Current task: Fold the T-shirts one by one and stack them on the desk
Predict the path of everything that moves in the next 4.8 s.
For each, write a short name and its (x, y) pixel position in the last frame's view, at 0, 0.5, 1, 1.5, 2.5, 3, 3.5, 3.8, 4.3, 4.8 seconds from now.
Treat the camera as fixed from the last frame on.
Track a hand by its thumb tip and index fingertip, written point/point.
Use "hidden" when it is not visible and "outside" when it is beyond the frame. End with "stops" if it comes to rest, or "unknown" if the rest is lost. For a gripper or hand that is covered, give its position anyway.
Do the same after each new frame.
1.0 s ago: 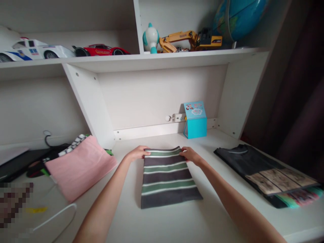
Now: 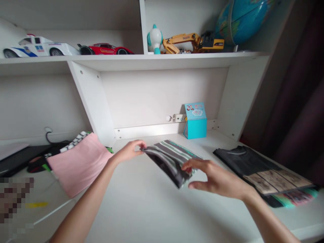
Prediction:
green and dark gray striped T-shirt: (172, 161) (177, 169) (188, 177) (190, 178) (271, 165) (268, 169) (264, 173) stops
pink T-shirt with lettering: (81, 164) (81, 164) (81, 164) (81, 164) (81, 164) (81, 164) (80, 163) (82, 163) (168, 162) (189, 180)
left hand: (144, 151)/(145, 149) (176, 194)/(179, 191) (171, 177)/(168, 165) (172, 173)/(169, 166) (253, 173)/(239, 150) (215, 175)/(207, 160) (104, 148)/(106, 143) (104, 146)/(106, 147) (194, 181)/(200, 181) (164, 174)/(173, 166)
right hand: (189, 175)/(184, 169) (191, 176)/(186, 173) (193, 170)/(191, 160) (202, 171)/(204, 171) (282, 150)/(275, 148) unknown

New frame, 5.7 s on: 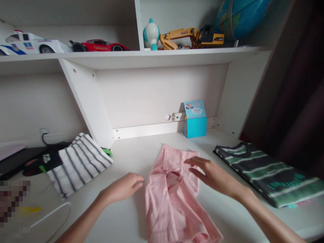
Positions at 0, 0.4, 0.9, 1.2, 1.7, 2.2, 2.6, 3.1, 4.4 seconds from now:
pink T-shirt with lettering: (175, 196) (175, 196) (175, 183) (180, 183) (178, 167) (168, 170) (167, 172) (164, 176) (167, 185)
left hand: (143, 184)/(144, 187) (168, 171)/(170, 171) (144, 158)/(143, 156) (133, 161)/(134, 158) (139, 155)/(142, 149) (152, 174)/(155, 161) (132, 182)/(140, 180) (125, 184)/(122, 189) (154, 182)/(151, 166)
right hand: (191, 172)/(183, 167) (173, 170)/(176, 167) (207, 152)/(206, 153) (216, 155)/(219, 146) (185, 153)/(184, 146) (184, 173)/(182, 160) (202, 177)/(197, 169) (219, 184)/(213, 178) unknown

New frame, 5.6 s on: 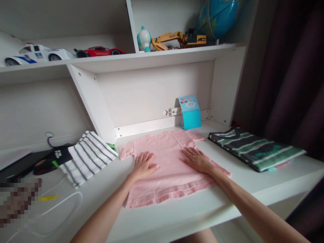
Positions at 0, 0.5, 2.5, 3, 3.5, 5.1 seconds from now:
pink T-shirt with lettering: (168, 167) (168, 167) (172, 156) (182, 162) (177, 161) (169, 170)
left hand: (157, 167)/(153, 155) (157, 169)/(155, 157) (129, 133)/(131, 134) (157, 129)/(156, 130) (158, 148)/(157, 141) (152, 144)/(151, 139)
right hand: (184, 160)/(181, 151) (184, 161)/(181, 151) (166, 175)/(165, 174) unknown

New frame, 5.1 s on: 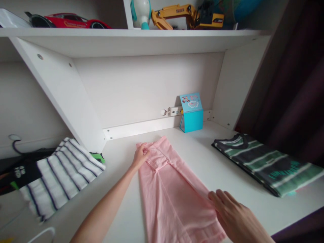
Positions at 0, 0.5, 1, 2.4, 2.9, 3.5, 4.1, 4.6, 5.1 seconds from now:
pink T-shirt with lettering: (172, 192) (172, 189) (167, 184) (169, 193) (173, 193) (171, 177) (168, 178) (169, 139) (171, 169)
left hand: (149, 151)/(148, 145) (147, 149)/(151, 145) (144, 149)/(145, 145) (149, 150)/(147, 142) outside/(175, 210) (149, 165)/(145, 166) (143, 162)/(145, 158) (140, 141)/(142, 139) (190, 215)/(194, 205)

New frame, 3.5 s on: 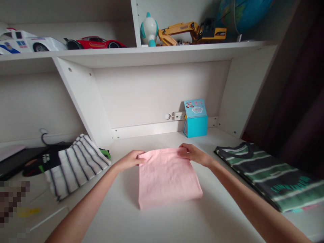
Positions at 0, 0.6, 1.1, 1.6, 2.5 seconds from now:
pink T-shirt with lettering: (167, 177) (166, 179) (166, 141) (169, 170) (174, 174)
left hand: (148, 163)/(144, 164) (144, 161)/(147, 158) (141, 141)/(143, 140) (180, 213)/(186, 205) (155, 169)/(154, 162)
right hand: (177, 155)/(179, 156) (174, 154)/(175, 153) (186, 147)/(185, 145) (184, 167)/(179, 164) (192, 168)/(189, 164)

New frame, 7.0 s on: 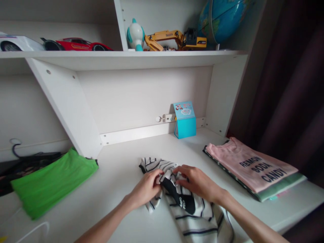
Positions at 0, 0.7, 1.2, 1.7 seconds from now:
white T-shirt with black stripes: (187, 201) (150, 191) (159, 212) (153, 180)
left hand: (158, 186)/(166, 176) (171, 210)/(180, 213) unknown
right hand: (179, 180)/(174, 176) (178, 240)/(173, 203) (215, 214)/(198, 196) (199, 130)/(197, 129)

